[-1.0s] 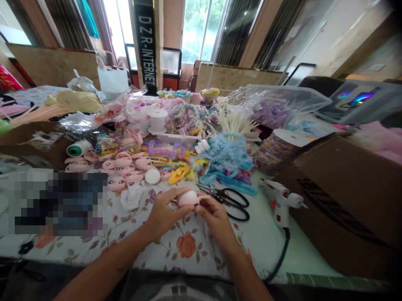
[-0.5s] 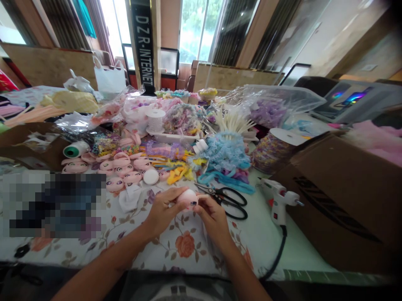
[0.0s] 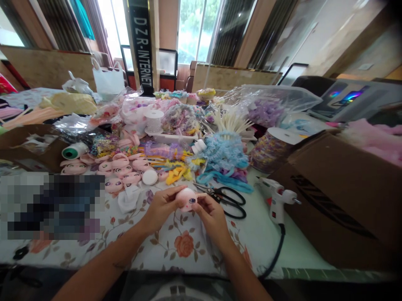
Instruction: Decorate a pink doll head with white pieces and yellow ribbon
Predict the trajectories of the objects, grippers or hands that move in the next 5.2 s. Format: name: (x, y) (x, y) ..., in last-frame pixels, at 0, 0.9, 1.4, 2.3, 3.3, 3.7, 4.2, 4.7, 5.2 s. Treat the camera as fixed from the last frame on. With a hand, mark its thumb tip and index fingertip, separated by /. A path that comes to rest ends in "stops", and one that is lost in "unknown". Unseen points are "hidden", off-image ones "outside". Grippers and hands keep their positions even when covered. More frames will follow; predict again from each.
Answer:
left hand: (186, 198)/(188, 187) (190, 203)/(189, 187) (188, 210)/(187, 180) (189, 204)/(182, 180) (191, 205)/(191, 194) (190, 202)/(191, 197) (191, 207)/(188, 191) (191, 205)/(188, 190) (192, 208)/(188, 186)
right hand: (193, 203)/(191, 200) (191, 206)/(194, 198) (191, 207)/(189, 196) (193, 204)/(192, 197) (197, 201)/(198, 195) (196, 203)/(197, 196) (195, 201)/(196, 194) stops

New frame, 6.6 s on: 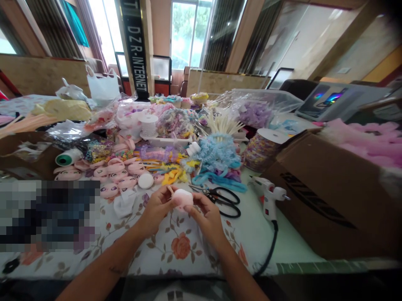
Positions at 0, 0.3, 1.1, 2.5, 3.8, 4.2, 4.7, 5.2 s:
pink doll head with white backing: (182, 199) (181, 202) (187, 200) (174, 190) (177, 190) (182, 175) (171, 175) (169, 175)
white hot glue gun: (270, 195) (270, 195) (270, 195) (270, 195) (270, 195) (271, 194) (266, 207) (205, 208)
left hand: (180, 197)/(179, 193) (185, 211)/(182, 194) (180, 200)/(178, 187) (176, 193)/(177, 185) (180, 192)/(179, 183) (187, 178)/(183, 171) (174, 175)/(171, 170) (173, 175)/(169, 170)
right hand: (187, 206)/(187, 198) (185, 209)/(185, 199) (192, 206)/(193, 199) (180, 201)/(178, 208) (192, 199)/(187, 203) (275, 208)/(279, 204) (246, 211)/(241, 210) (194, 218)/(192, 223)

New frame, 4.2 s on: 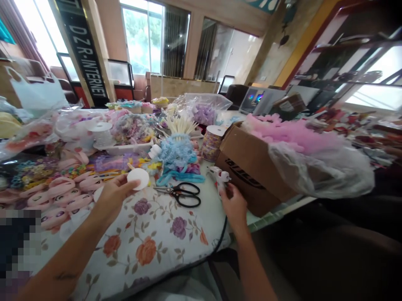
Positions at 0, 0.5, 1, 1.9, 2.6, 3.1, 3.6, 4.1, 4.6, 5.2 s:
pink doll head with white backing: (138, 179) (128, 181) (127, 182) (128, 183) (125, 181) (123, 181) (121, 180) (115, 178) (132, 184) (135, 187)
white hot glue gun: (220, 178) (213, 189) (166, 205) (161, 205) (161, 206) (160, 206) (160, 206) (176, 199) (217, 171) (208, 176)
left hand: (140, 180)/(139, 174) (130, 181)/(130, 177) (130, 181)/(127, 177) (131, 184)/(129, 179) (128, 182)/(125, 177) (125, 181)/(122, 176) (123, 180)/(119, 175) (119, 177)/(118, 173) (134, 184)/(135, 179) (137, 187)/(137, 183)
right hand: (223, 188)/(226, 184) (199, 197)/(198, 198) (155, 217)/(156, 223) (152, 220)/(158, 233) (153, 220)/(157, 230) (153, 220)/(158, 232) (153, 220)/(158, 232) (171, 209)/(172, 209) (213, 178)/(215, 179) (169, 202)/(167, 203)

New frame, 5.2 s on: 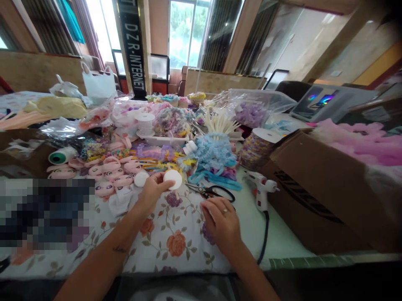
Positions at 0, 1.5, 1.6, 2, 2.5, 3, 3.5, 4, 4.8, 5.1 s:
pink doll head with white backing: (172, 180) (175, 183) (177, 185) (179, 188) (180, 188) (181, 189) (182, 190) (186, 190) (192, 188) (190, 188)
left hand: (175, 181)/(173, 176) (178, 183)/(177, 180) (180, 185)/(178, 183) (182, 189)/(179, 185) (185, 190)/(182, 186) (186, 191)/(182, 187) (184, 191)/(182, 186) (185, 191)/(184, 179) (191, 196)/(189, 179) (189, 194)/(189, 178)
right hand: (207, 205)/(204, 205) (184, 203)/(178, 202) (185, 202)/(180, 201) (188, 196)/(186, 201) (187, 192)/(188, 197) (187, 192)/(189, 195) (184, 193)/(182, 186) (186, 194)/(186, 185) (191, 191)/(195, 182) (188, 191)/(194, 185)

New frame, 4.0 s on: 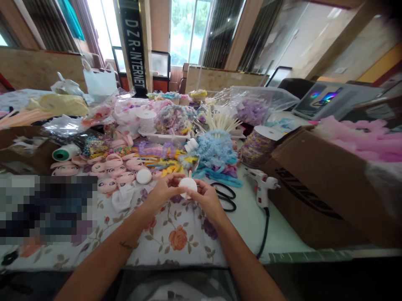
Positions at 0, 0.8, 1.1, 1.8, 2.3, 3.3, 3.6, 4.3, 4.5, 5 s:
pink doll head with white backing: (188, 186) (194, 185) (192, 185) (188, 185) (187, 182) (186, 181) (186, 181) (182, 178) (181, 178) (184, 183)
left hand: (187, 187)/(186, 176) (193, 192)/(191, 176) (191, 190)/(190, 175) (188, 187)/(188, 174) (185, 183)/(181, 176) (183, 180)/(180, 176) (183, 180)/(180, 175) (181, 177)/(176, 172) (179, 176)/(174, 173) (185, 183)/(181, 176)
right hand: (187, 190)/(188, 181) (193, 187)/(196, 179) (190, 188)/(195, 181) (191, 187)/(192, 184) (192, 187)/(194, 187) (188, 187)/(191, 189) (188, 188)/(191, 189) (193, 184)/(191, 188) (194, 183)/(192, 187) (191, 190)/(191, 192)

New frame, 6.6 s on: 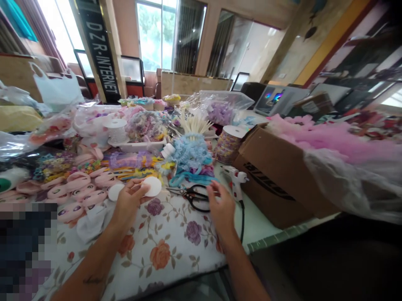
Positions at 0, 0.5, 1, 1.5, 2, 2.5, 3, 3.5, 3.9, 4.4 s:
pink doll head with white backing: (151, 186) (148, 185) (143, 182) stops
white hot glue gun: (236, 178) (235, 177) (189, 206) (182, 208) (181, 208) (182, 207) (184, 207) (185, 208) (185, 207) (241, 180)
left hand: (149, 185)/(145, 181) (147, 183)/(142, 179) (141, 180)/(137, 177) stops
right hand: (209, 188)/(211, 181) (230, 186)/(232, 189) (178, 217)/(177, 214) (172, 217)/(172, 227) (171, 217)/(172, 229) (173, 217)/(174, 230) (175, 217)/(176, 229) (176, 216)/(177, 226) (176, 215)/(174, 217) (233, 184)/(233, 189)

